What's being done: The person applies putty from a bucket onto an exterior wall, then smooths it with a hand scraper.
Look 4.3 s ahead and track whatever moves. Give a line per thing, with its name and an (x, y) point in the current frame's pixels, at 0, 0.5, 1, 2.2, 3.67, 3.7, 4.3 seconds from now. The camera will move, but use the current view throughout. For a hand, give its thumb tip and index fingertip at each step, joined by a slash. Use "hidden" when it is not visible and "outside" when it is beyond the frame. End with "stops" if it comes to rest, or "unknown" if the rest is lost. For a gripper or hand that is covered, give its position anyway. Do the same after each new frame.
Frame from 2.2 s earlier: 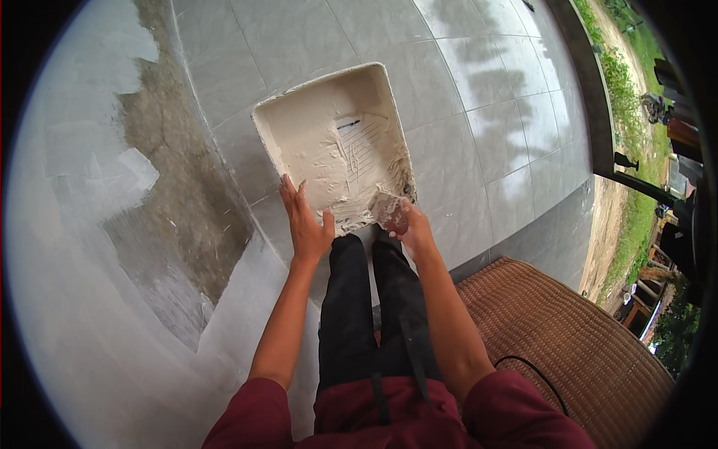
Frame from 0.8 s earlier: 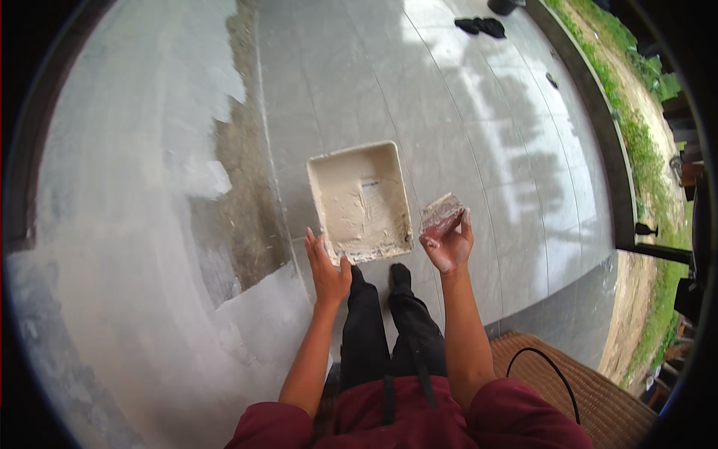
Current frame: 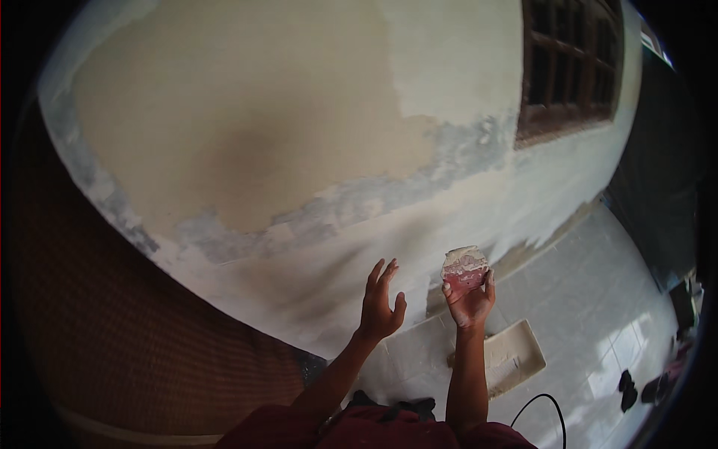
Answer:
red putty scraper: (464, 269) (617, 419) (603, 435) (565, 448) outside outside (522, 444)
right hand: (501, 271)/(480, 256) (638, 388)/(626, 394) (635, 405)/(616, 413) outside outside outside outside

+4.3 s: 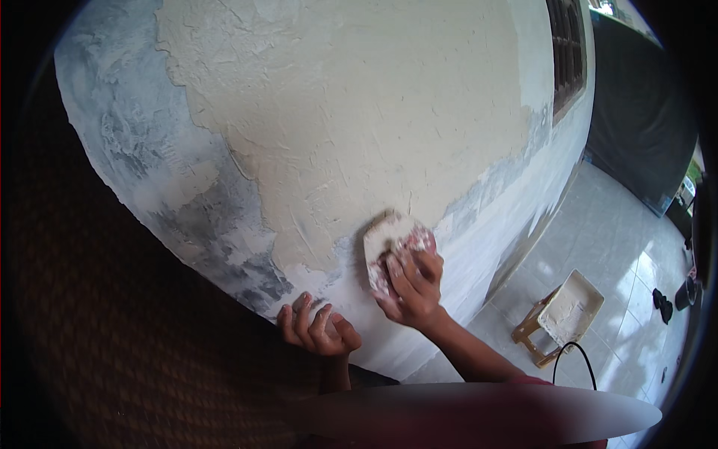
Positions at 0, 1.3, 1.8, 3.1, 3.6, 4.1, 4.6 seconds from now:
red putty scraper: (396, 249) (398, 247) (397, 245) (405, 265) (385, 257) (402, 257) (401, 270)
right hand: (375, 287)/(383, 262) (382, 283)/(390, 255) (381, 284)/(391, 258) (389, 292)/(394, 271) (370, 290)/(369, 272) (391, 291)/(393, 270) (394, 300)/(396, 281)

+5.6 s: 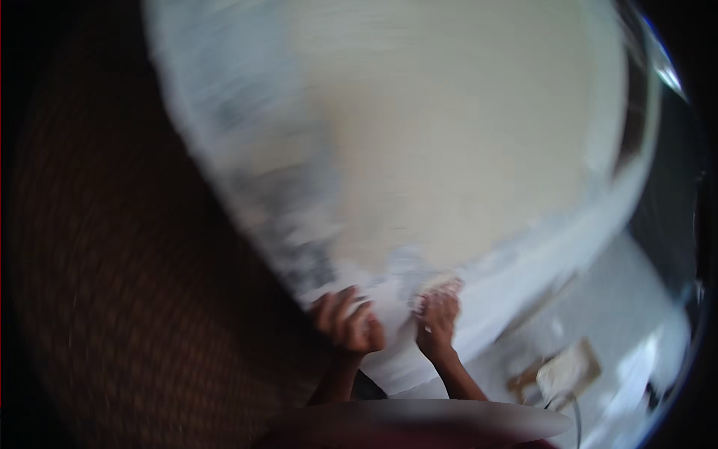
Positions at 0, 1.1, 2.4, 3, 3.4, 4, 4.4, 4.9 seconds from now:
red putty scraper: (438, 292) (562, 291) (600, 374) (574, 391) (580, 378) (579, 376) (573, 382) (559, 396)
left hand: (371, 313)/(367, 304) (545, 317)/(543, 314) (581, 357)/(581, 346) (560, 379)/(566, 368) (557, 374)/(564, 365) (556, 374)/(562, 365) (559, 371)/(564, 363) (558, 370)/(563, 359)
right hand: (422, 316)/(429, 299) (547, 329)/(557, 304) (598, 373)/(601, 368) (573, 390)/(574, 389) (575, 373)/(579, 374) (573, 370)/(578, 372) (567, 377)/(571, 379) (564, 390)/(556, 397)

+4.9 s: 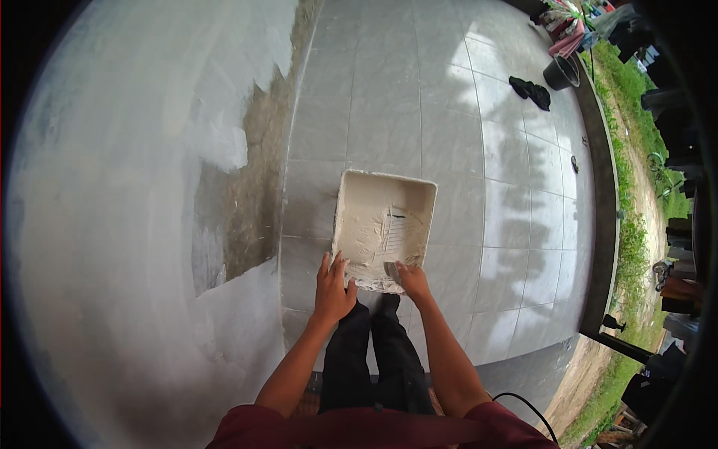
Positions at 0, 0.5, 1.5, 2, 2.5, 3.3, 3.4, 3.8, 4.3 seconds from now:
red putty scraper: (396, 273) (397, 297) outside hidden hidden hidden hidden hidden hidden
left hand: (352, 281)/(345, 259) (326, 309)/(307, 285) outside unknown
right hand: (395, 266)/(393, 274) (431, 273)/(390, 274) outside unknown

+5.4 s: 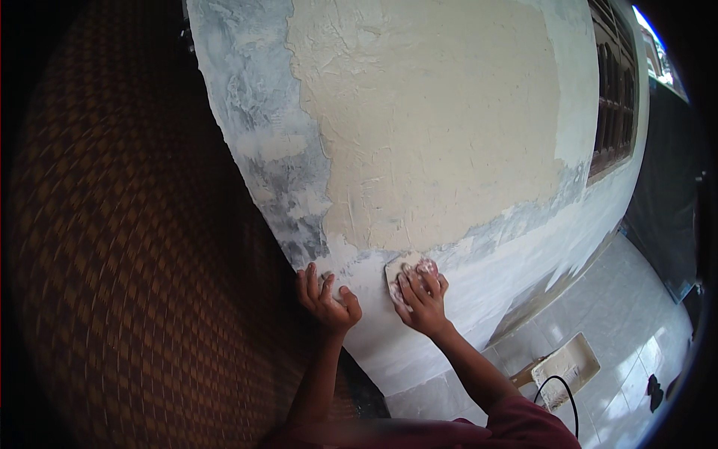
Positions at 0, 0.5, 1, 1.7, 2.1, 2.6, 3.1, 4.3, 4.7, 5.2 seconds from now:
red putty scraper: (408, 277) (402, 279) (405, 281) (406, 267) (387, 266) (380, 268) (379, 270) (406, 262) (375, 262) (398, 262)
right hand: (397, 296)/(399, 276) (389, 299)/(394, 279) (392, 301)/(398, 281) (390, 292)/(398, 271) (371, 292)/(381, 270) (363, 294)/(371, 272) (369, 299)/(367, 282) (391, 299)/(397, 280) (365, 294)/(366, 275) (384, 292)/(389, 272)

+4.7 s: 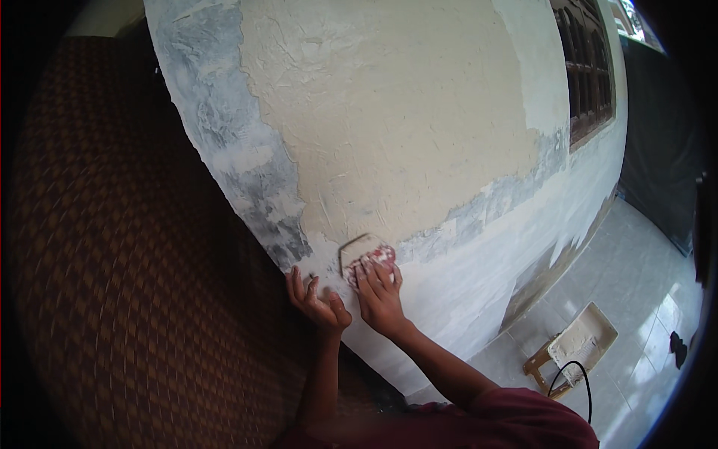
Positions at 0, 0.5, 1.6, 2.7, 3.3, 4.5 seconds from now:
red putty scraper: (366, 259) (388, 257) (545, 287) (580, 376) (590, 350) (566, 379)
left hand: (331, 290)/(313, 277) (337, 292)/(316, 275) (531, 305)/(525, 311) (569, 348)/(568, 346) (572, 345)/(577, 342) (572, 330)/(574, 329)
right hand: (361, 291)/(359, 272) (380, 288)/(380, 266) (530, 316)/(540, 291) (589, 370)/(579, 371) (587, 345)/(593, 350) (579, 378)/(569, 376)

